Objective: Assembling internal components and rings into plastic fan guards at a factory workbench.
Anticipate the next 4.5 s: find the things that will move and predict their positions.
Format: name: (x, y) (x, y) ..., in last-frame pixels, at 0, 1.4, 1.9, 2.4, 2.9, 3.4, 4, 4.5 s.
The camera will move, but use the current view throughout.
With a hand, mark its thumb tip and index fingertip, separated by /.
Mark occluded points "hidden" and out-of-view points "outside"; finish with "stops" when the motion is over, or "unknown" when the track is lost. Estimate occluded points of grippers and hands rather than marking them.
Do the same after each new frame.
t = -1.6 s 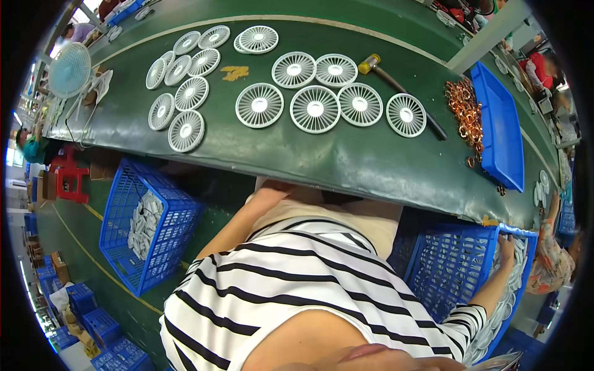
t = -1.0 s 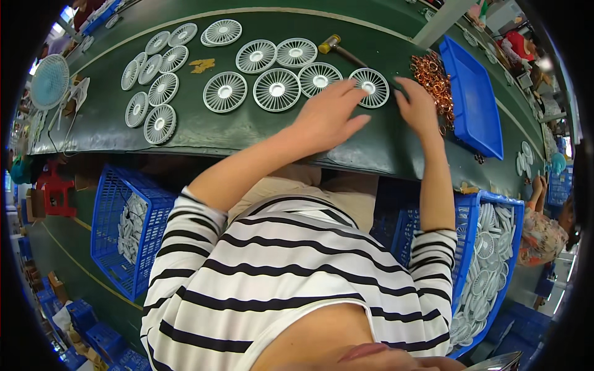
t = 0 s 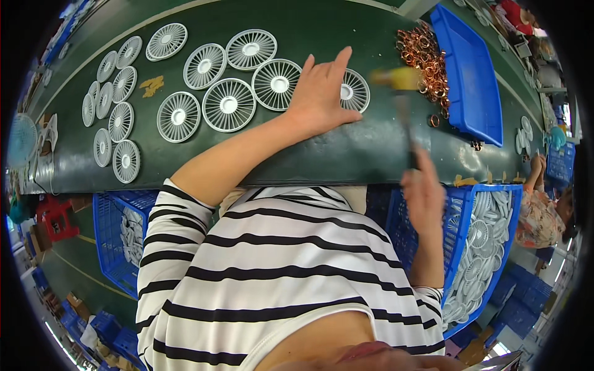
yellow-headed mallet: (406, 121) (355, 110) (345, 133) (340, 115) (297, 158) (324, 103) (309, 119) (282, 94)
white round fan guard: (348, 92) (392, 60) stops
white round fan guard: (279, 84) (306, 102) (323, 85) (353, 30) stops
white round fan guard: (228, 105) (228, 105) (241, 112) (262, 116) (315, 46) stops
white round fan guard: (251, 49) (251, 49) (251, 49) (251, 49) (253, 48) (264, 95) (276, 87) (291, 65)
white round fan guard: (205, 66) (205, 66) (205, 66) (205, 66) (205, 66) (205, 66) (204, 75) (226, 96)
left hand: (356, 113)/(346, 48) (316, 125)/(295, 55) (262, 138)/(259, 106) (282, 139)/(246, 78) (260, 62)/(246, 13) (272, 115)/(255, 47) (220, 88)/(194, 36) (239, 110)/(210, 49)
right hand: (418, 172)/(418, 144) (380, 152)/(377, 128) (372, 162)/(367, 143) (361, 161)/(354, 135) (338, 174)/(328, 155) (361, 139)/(355, 115) (337, 140)/(332, 120) (310, 117)/(304, 100)

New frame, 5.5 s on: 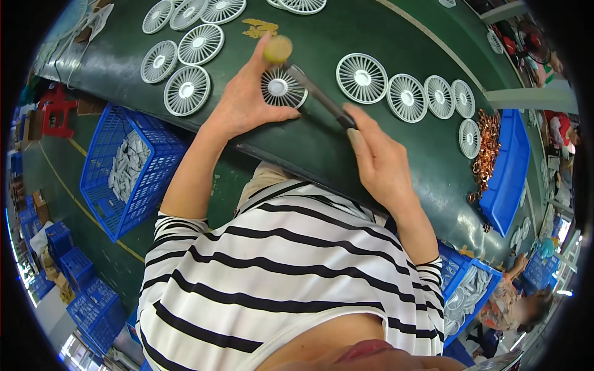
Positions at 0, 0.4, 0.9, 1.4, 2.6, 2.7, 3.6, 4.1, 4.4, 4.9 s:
yellow-headed mallet: (317, 93) (340, 102) (450, 118) (462, 110) (457, 82) (443, 102) (440, 112) stops
white round fan guard: (470, 138) (470, 138) (470, 138) (470, 138) (452, 58) (448, 59) (447, 24) hidden hidden hidden
white round fan guard: (439, 96) (439, 96) (439, 96) (439, 96) (436, 12) (434, 8) hidden hidden hidden hidden
white round fan guard: (279, 88) (290, 86) (326, 111) (377, 119) outside outside outside hidden hidden hidden
white round fan guard: (303, 3) (303, 3) (303, 3) (303, 3) (303, 3) (303, 3) (309, 33) (365, 97) (400, 121) (399, 128)
copper ring: hidden hidden hidden hidden hidden hidden hidden (456, 141) (407, 128) (403, 134)
left hand: (295, 114)/(270, 34) (302, 112)/(279, 39) (324, 144)/(341, 87) (357, 151)/(388, 107) (431, 21)/(438, 13) (440, 59)/(452, 53) (315, 51)/(321, 16) (362, 84)/(341, 80) (394, 109)/(387, 99) (390, 137)/(391, 110)
right hand: (352, 135)/(349, 112) (367, 140)/(364, 119) (444, 150)/(452, 144) (461, 144)/(468, 141) (449, 108)/(457, 102) (441, 130)/(449, 124) (470, 125)/(470, 133) (450, 149)/(456, 144) (404, 140)/(412, 139) (399, 140)/(408, 132)

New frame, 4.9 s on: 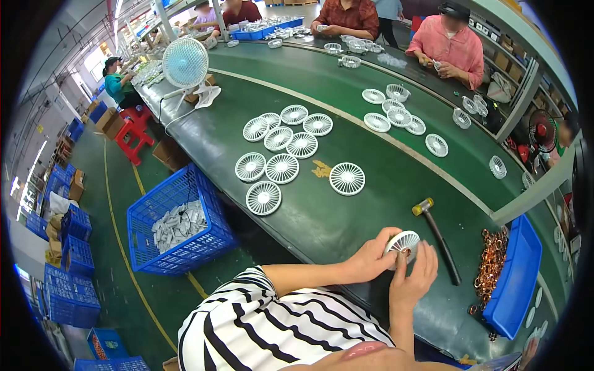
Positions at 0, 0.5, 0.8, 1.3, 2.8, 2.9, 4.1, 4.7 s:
white round fan guard: (402, 248) (393, 275) (403, 285) (398, 268) stops
white round fan guard: (347, 178) (347, 178) (347, 178) (347, 178) (402, 270) (396, 275) (368, 235) (368, 235)
white round fan guard: (264, 198) (264, 198) (264, 198) (264, 198) (264, 198) (264, 198) (268, 190) (386, 246)
copper ring: (406, 252) (392, 281) hidden hidden hidden hidden hidden hidden
copper ring: hidden hidden hidden (464, 301) (404, 275) (399, 278) hidden hidden
left hand: (395, 254)/(399, 235) (387, 281)/(401, 261) (387, 287)/(407, 278) (381, 221)/(386, 192) (398, 278)/(412, 255) (397, 280)/(412, 257) (284, 202)/(267, 179) (376, 231)/(380, 237)
right hand: (402, 257)/(410, 251) (397, 284)/(405, 265) (409, 291)/(426, 270) (461, 301)/(462, 303) (395, 284)/(406, 272) (392, 288)/(402, 273) (476, 289)/(477, 295) (417, 280)/(425, 280)

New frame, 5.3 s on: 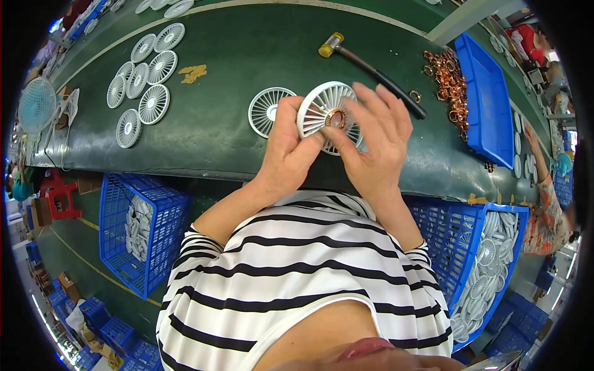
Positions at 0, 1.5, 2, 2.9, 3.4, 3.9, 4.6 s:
white round fan guard: (330, 116) (233, 112) stops
white round fan guard: (154, 104) (158, 100) (166, 113) (312, 120) (359, 173) (388, 143) (389, 146)
white round fan guard: (129, 128) (129, 128) (129, 128) (129, 128) (129, 128) (129, 128) (109, 117)
copper ring: hidden (401, 117) (386, 112) (316, 120) (362, 177) hidden hidden
left hand: (319, 134)/(313, 107) (164, 98)/(142, 85) (168, 100)/(151, 98) (298, 114)/(297, 101) (360, 175)/(364, 139) (383, 157)/(397, 149) (116, 113)/(108, 119)
right hand: (335, 127)/(343, 112) (398, 122)/(405, 121) (384, 122)/(386, 117) (316, 128)/(322, 120) (377, 166)/(358, 147) (432, 95)/(436, 98) (418, 112)/(423, 107)

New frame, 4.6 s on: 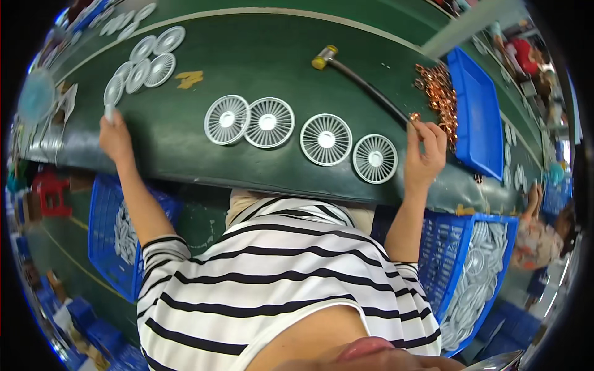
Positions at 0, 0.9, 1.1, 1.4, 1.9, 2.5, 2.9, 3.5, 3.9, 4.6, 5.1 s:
white round fan guard: (110, 112) (332, 122) (335, 139) (302, 136) (195, 113) stops
white round fan guard: (138, 75) (138, 75) (138, 75) (138, 75) (138, 75) (136, 78) (225, 86) (309, 122) (313, 159) (151, 116) (156, 121)
copper ring: (414, 118) (337, 125) (333, 140) (308, 139) hidden hidden hidden hidden hidden hidden hidden
copper ring: hidden hidden hidden hidden hidden (404, 121) (358, 128) (316, 127) (316, 161) hidden hidden
left hand: (117, 109)/(109, 115) (318, 133)/(315, 122) (319, 138)/(326, 111) (300, 144)/(293, 111) (213, 118)/(202, 101) (144, 80)/(136, 75) (203, 87)/(213, 84) (300, 127)/(300, 104) (312, 155)/(315, 131) (159, 124)/(150, 111) (168, 70)/(145, 58)
right hand: (410, 128)/(415, 123) (331, 132)/(342, 128) (332, 147)/(337, 125) (368, 138)/(367, 113) (441, 130)/(445, 140) (401, 128)/(404, 126) (350, 138)/(356, 130) (313, 141)/(320, 125) (317, 172)/(315, 151) (410, 87)/(415, 93) (408, 89)/(411, 90)

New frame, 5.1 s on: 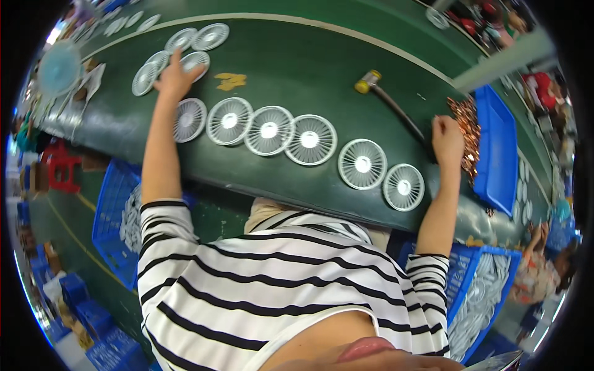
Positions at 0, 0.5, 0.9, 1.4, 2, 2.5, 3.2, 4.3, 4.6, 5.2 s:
yellow-headed mallet: (400, 111) (400, 111) (400, 111) (400, 111) (400, 111) (400, 111) (435, 162) (439, 178) stops
white round fan guard: (192, 67) (315, 109) (369, 140) (378, 170) (366, 172) (140, 103) (177, 118) hidden hidden hidden
copper ring: hidden (400, 149) (365, 141) hidden hidden hidden hidden hidden hidden hidden
left hand: (202, 67)/(178, 50) (295, 106)/(289, 97) (347, 148)/(343, 127) (327, 162)/(328, 124) (320, 167)/(317, 137) (142, 107)/(133, 99) (375, 201)/(392, 162) unknown
right hand: (436, 119)/(439, 120) (386, 160)/(398, 158) (359, 153)/(366, 148) (340, 172)/(344, 153) (347, 171)/(352, 143) (417, 135)/(429, 121) (440, 191)/(444, 187) (356, 244)/(352, 246) (356, 236)/(353, 239) (368, 243)/(366, 243)

